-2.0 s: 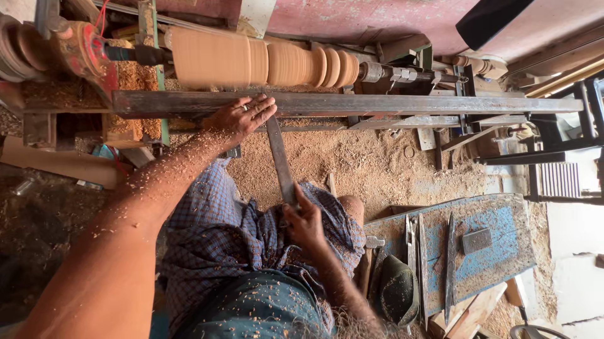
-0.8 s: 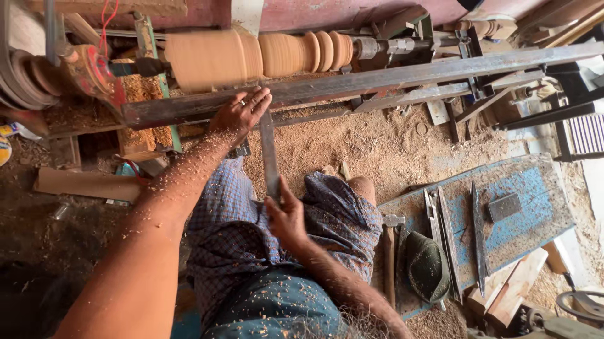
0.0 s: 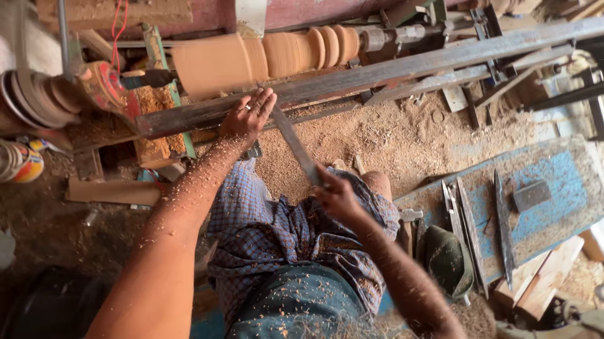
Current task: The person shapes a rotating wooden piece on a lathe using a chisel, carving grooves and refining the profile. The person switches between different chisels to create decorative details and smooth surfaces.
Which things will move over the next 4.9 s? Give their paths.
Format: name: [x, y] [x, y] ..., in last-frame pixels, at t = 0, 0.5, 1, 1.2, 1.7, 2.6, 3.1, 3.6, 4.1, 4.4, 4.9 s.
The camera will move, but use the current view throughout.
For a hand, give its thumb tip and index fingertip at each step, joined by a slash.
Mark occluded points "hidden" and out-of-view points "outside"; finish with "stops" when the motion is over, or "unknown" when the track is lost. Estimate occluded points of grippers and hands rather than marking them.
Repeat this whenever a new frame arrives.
wide flat steel chisel: [295, 145] [282, 157] [304, 155] [316, 151] [402, 256] [391, 246] stops
long flat tapered steel chisel: [472, 234] [472, 234] [472, 234] [472, 234] [472, 234] [460, 204] [478, 199] [350, 153] [339, 121] [340, 112] [342, 114]
left hand: [264, 107]/[273, 97] [262, 108]/[279, 97] [262, 116]/[271, 101] [266, 152]/[263, 135] [292, 216]/[290, 202] [296, 211]/[294, 198] [312, 201]/[312, 190] [312, 133]/[327, 109] [297, 106]/[322, 101] [306, 108]/[323, 98] [304, 105]/[322, 95]
right hand: [316, 191]/[316, 165] [284, 201]/[295, 175] [320, 191]/[317, 169] [345, 207]/[347, 183] [383, 309]/[388, 302] [454, 248]/[458, 246] [466, 237]/[467, 237] [340, 204]/[350, 176] [327, 181]/[335, 158] [327, 180]/[337, 158] [337, 178]/[342, 156]

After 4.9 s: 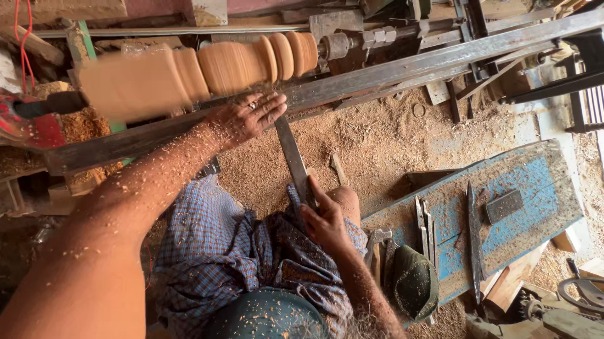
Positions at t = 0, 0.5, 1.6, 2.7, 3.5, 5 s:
long flat tapered steel chisel: [293, 158] [280, 160] [277, 157] [282, 157] [282, 156] [280, 146]
left hand: [264, 117]/[283, 105] [264, 117]/[282, 109] [267, 116]/[285, 106] [257, 115]/[278, 103] [251, 117]/[269, 98] [268, 124]/[276, 101]
right hand: [303, 210]/[310, 180] [286, 216]/[298, 186] [286, 215]/[300, 186] [300, 211]/[306, 182] [323, 206]/[322, 178] [330, 191]/[324, 163]

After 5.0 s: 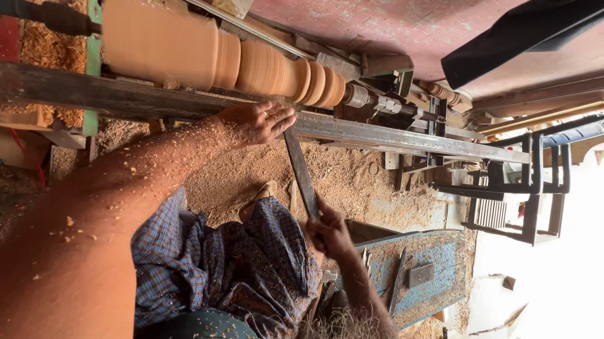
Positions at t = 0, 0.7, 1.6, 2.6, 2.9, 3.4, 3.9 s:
long flat tapered steel chisel: [300, 171] [278, 172] [274, 183] [341, 190] [344, 183] [323, 187] [358, 211]
left hand: [274, 134]/[291, 117] [265, 117]/[286, 111] [261, 115]/[277, 109] [290, 130]/[312, 129] [296, 129]/[317, 129] [293, 130]/[316, 130] [281, 164]/[297, 159]
right hand: [311, 220]/[312, 191] [269, 225]/[285, 197] [271, 225]/[282, 198] [326, 234]/[332, 208] [323, 234]/[327, 208] [285, 236]/[298, 212] [316, 258]/[326, 244]

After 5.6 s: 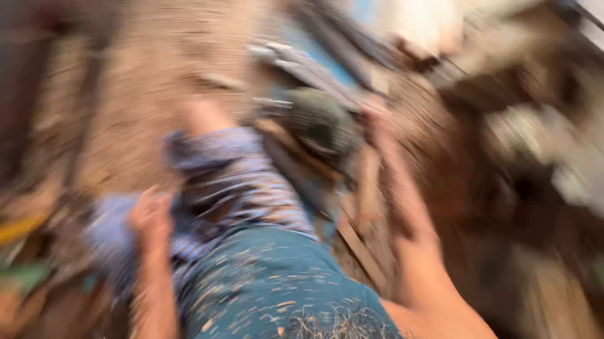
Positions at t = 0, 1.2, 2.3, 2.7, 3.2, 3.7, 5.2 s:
narrow steel chisel: hidden [97, 147] [84, 84] [79, 78] [87, 83] [69, 84] [68, 78]
left hand: [165, 194]/[157, 187] [36, 198]/[40, 183] [61, 101]/[39, 66] [48, 94]/[34, 58] [56, 94]/[47, 63] [59, 94]/[36, 58] [50, 96]/[24, 56]
right hand: [368, 106]/[359, 118] [143, 185]/[133, 165] [117, 96]/[91, 71] [115, 97]/[95, 76] [119, 100]/[97, 74] [101, 107]/[78, 80] [106, 95]/[84, 76]

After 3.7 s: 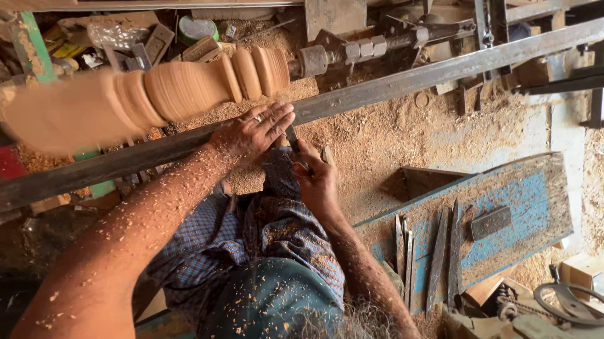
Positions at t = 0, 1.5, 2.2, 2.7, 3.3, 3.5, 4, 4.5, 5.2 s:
narrow steel chisel: [293, 139] [295, 134] [291, 135] [293, 134] [287, 142] [295, 131] [295, 131] [291, 133] [317, 135]
left hand: [278, 134]/[292, 113] [269, 127]/[288, 109] [269, 120]/[292, 106] [270, 120]/[291, 109] [271, 121]/[291, 106] [276, 123]/[294, 108] [275, 118]/[294, 107] [272, 123]/[293, 104] [281, 135]/[299, 117]
right hand: [296, 166]/[300, 141] [304, 159]/[304, 139] [295, 160]/[299, 136] [302, 161]/[297, 140] [286, 162]/[292, 141] [301, 159]/[297, 141] [307, 159]/[304, 140] [291, 160]/[299, 137] [328, 155]/[322, 132]

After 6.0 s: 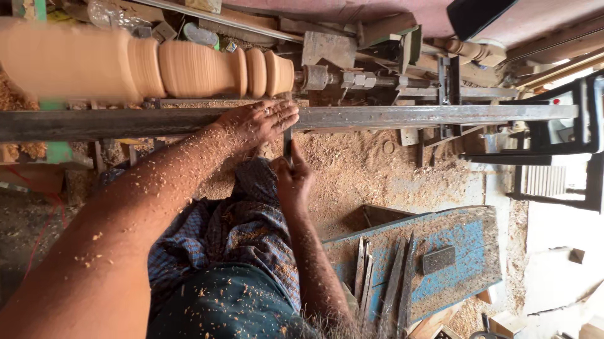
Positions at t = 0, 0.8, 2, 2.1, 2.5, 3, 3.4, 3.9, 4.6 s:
narrow steel chisel: [288, 141] [302, 131] [293, 137] [297, 137] [303, 131] [291, 136] [284, 129] [288, 123] [299, 125]
left hand: [266, 135]/[291, 117] [269, 117]/[289, 110] [267, 116]/[293, 111] [271, 111]/[294, 107] [269, 118]/[292, 109] [272, 115]/[291, 107] [265, 114]/[288, 97] [264, 116]/[289, 102] [273, 114]/[292, 104]
right hand: [284, 161]/[293, 141] [310, 150]/[306, 130] [291, 158]/[297, 137] [296, 158]/[300, 135] [309, 151]/[308, 130] [294, 156]/[295, 133] [278, 152]/[289, 131] [287, 149]/[291, 128] [309, 145]/[305, 122]

